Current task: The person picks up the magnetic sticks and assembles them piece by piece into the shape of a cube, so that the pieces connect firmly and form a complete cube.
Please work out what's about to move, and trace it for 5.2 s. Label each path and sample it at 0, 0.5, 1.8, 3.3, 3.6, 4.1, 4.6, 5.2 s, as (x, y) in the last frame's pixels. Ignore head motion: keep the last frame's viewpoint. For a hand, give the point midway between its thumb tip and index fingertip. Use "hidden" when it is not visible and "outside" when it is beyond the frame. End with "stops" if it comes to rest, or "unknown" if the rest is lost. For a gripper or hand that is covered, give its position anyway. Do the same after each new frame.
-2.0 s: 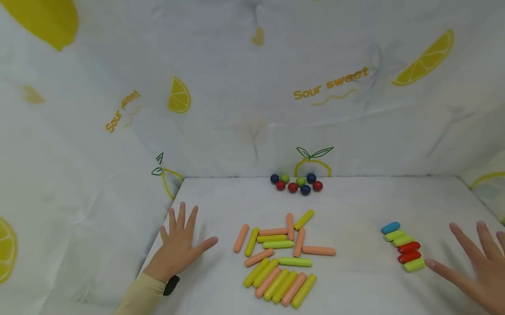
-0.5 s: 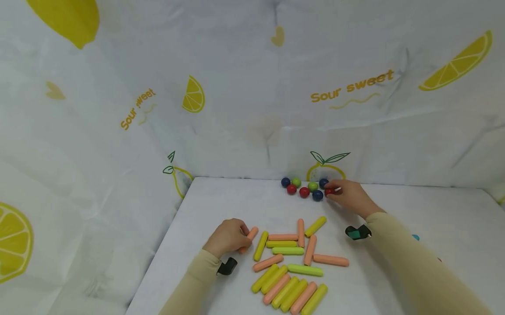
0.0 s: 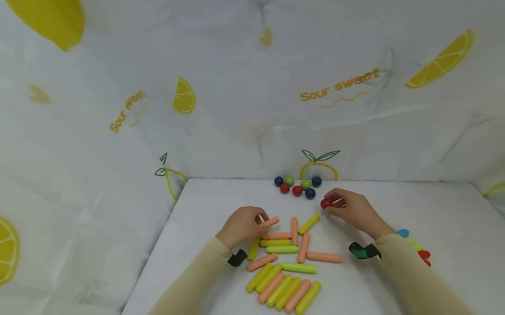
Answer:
peach magnetic stick: (267, 224) (303, 217) (326, 213) (348, 220) (350, 219) (349, 218) stops
peach magnetic stick: (294, 231) (294, 231) (294, 231) hidden hidden (296, 234) (297, 231) (323, 200)
red magnetic ball: (326, 203) (325, 216) (349, 216) (365, 239) (364, 240) (361, 239) stops
red magnetic ball: (297, 191) (297, 191) (299, 189) (335, 204) (339, 204) (341, 202) (341, 200) (345, 199)
left hand: (273, 229) (308, 222) (306, 191) (342, 206) (332, 210) (303, 232) (306, 237) (332, 205)
right hand: (331, 206) (331, 218) (341, 219) (360, 230) (361, 229) (359, 225) stops

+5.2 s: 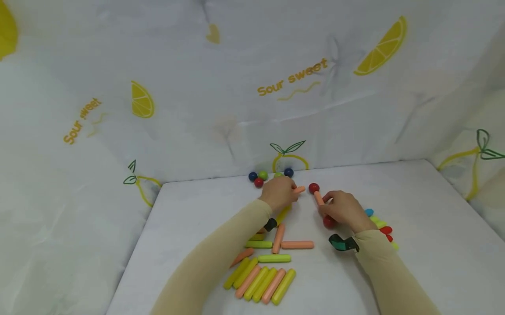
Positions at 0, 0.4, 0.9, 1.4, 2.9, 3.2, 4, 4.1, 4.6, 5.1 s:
peach magnetic stick: (320, 203) (322, 201) (321, 201) (317, 202) (318, 202) (318, 201) (306, 208) stops
peach magnetic stick: (297, 245) (297, 245) (297, 245) (297, 245) (301, 234) (303, 223) (302, 228) stops
peach magnetic stick: (279, 238) (279, 238) (279, 238) (279, 238) (279, 238) (279, 238) (279, 238) (279, 238) (264, 238) (255, 217)
yellow magnetic stick: (283, 214) (283, 214) (278, 216) (272, 217) (225, 227) stops
left hand: (303, 195) (304, 192) (300, 197) (280, 219) (308, 237) (310, 225) unknown
right hand: (329, 209) (329, 209) (330, 209) (330, 208) (329, 207) (328, 207) (320, 194) (307, 186) (281, 175) (280, 178)

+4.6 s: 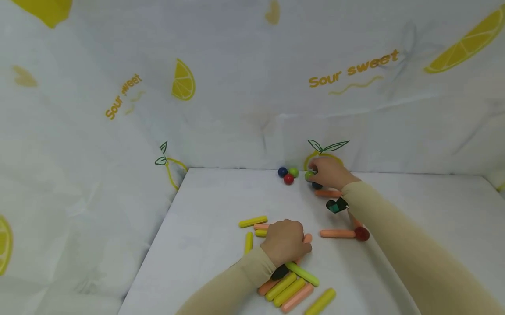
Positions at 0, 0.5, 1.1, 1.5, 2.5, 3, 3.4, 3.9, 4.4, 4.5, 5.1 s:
peach magnetic stick: (305, 242) (296, 218) (285, 210) (290, 215) (309, 209) (315, 204) (315, 204) (312, 205) (313, 211) (310, 212) (308, 211)
green magnetic ball: (310, 176) (309, 178) (306, 201) (309, 212) (332, 210) (338, 207) (337, 206) (335, 207) (321, 192) (312, 192) (308, 193)
green magnetic ball: (294, 172) (294, 172) (294, 172) (294, 172) (294, 172) (297, 173) (295, 185) (290, 202) (304, 229) (307, 231) (308, 226)
left hand: (310, 250) (304, 220) (297, 211) (302, 216) (296, 177) (302, 175) (302, 187) (298, 204) (315, 231) (317, 231) (318, 227)
right hand: (316, 175) (314, 177) (313, 204) (316, 216) (325, 214) (332, 210) (331, 210) (329, 210) (324, 194) (317, 193) (318, 190)

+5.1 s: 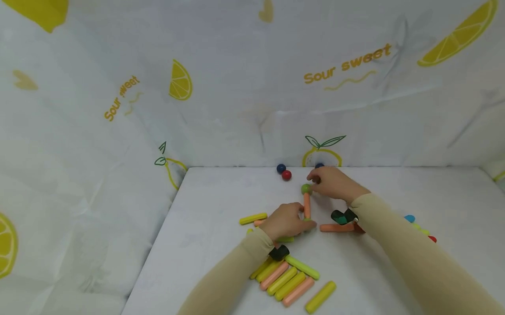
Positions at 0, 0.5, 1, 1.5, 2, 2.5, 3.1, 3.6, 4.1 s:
peach magnetic stick: (337, 227) (337, 227) (337, 227) (329, 227) (325, 230) (330, 230) stops
long lime magnetic stick: (286, 239) (286, 239) (286, 239) (286, 239) (286, 239) (286, 239) (282, 240) (291, 227) (302, 224)
short lime magnetic stick: (421, 235) (421, 235) (421, 235) (421, 235) (421, 235) (419, 235) (416, 235) (418, 235) (352, 218)
left hand: (317, 222) (318, 221) (318, 221) (317, 224) (315, 228) (283, 238) (281, 239) (290, 229) (301, 227)
right hand: (316, 186) (335, 190) (335, 205) (329, 230) (327, 231) (396, 226) (427, 234) (425, 239) (356, 223)

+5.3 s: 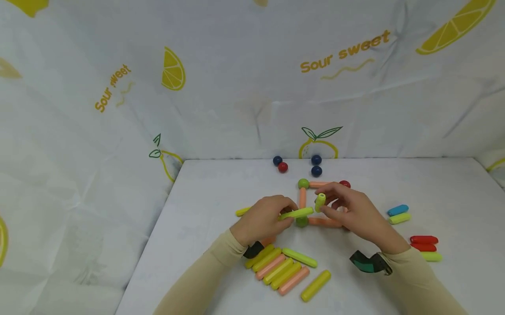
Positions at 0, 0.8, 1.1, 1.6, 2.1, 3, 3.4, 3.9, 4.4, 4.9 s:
peach magnetic stick: (267, 242) (267, 242) (267, 242) (267, 242) (267, 242) (267, 242) (267, 242) (266, 243) (267, 241) (278, 206)
peach magnetic stick: (294, 281) (294, 281) (294, 281) (294, 281) (294, 281) (294, 281) (294, 281) (289, 287) (292, 286) (304, 237)
long lime magnetic stick: (297, 214) (321, 194) (325, 197) (324, 202) (324, 204) (308, 211) stops
short lime magnetic stick: (320, 202) (337, 182) (339, 183) (337, 190) (337, 194) (324, 196) stops
left hand: (302, 217) (322, 203) (326, 204) (326, 209) (324, 210) (287, 208) (262, 234) (271, 245) (272, 245) (287, 210)
right hand: (323, 204) (341, 179) (346, 179) (348, 187) (348, 189) (343, 192) (308, 253) (298, 291) (303, 289) (308, 239)

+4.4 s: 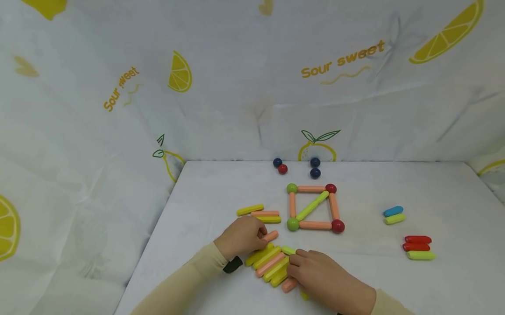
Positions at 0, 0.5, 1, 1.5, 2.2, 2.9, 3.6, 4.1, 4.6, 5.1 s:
peach magnetic stick: (267, 238) (278, 205) (288, 177) (292, 177) stops
peach magnetic stick: (290, 283) (303, 235) (332, 179) stops
peach magnetic stick: (265, 214) (265, 214) (265, 214) (265, 214) (265, 214) (270, 211) (270, 218) (279, 202) (294, 207) (298, 210)
peach magnetic stick: (271, 264) (271, 264) (271, 264) (271, 264) (271, 264) (271, 264) (267, 270) (291, 230) (336, 213) (342, 215)
yellow magnetic stick: (275, 270) (275, 270) (275, 270) (275, 270) (275, 270) (275, 270) (279, 286) (286, 275) stops
yellow magnetic stick: (279, 277) (279, 277) (279, 277) (279, 277) (279, 277) (279, 277) (286, 292) (293, 279) stops
left hand: (272, 243) (286, 209) (297, 179) (300, 180) (300, 183) (278, 213) (277, 218) (287, 205) (299, 211) (303, 218)
right hand: (301, 286) (307, 237) (338, 180) (340, 178) (340, 182) (307, 213) (276, 269) (294, 236) (340, 215) (346, 218)

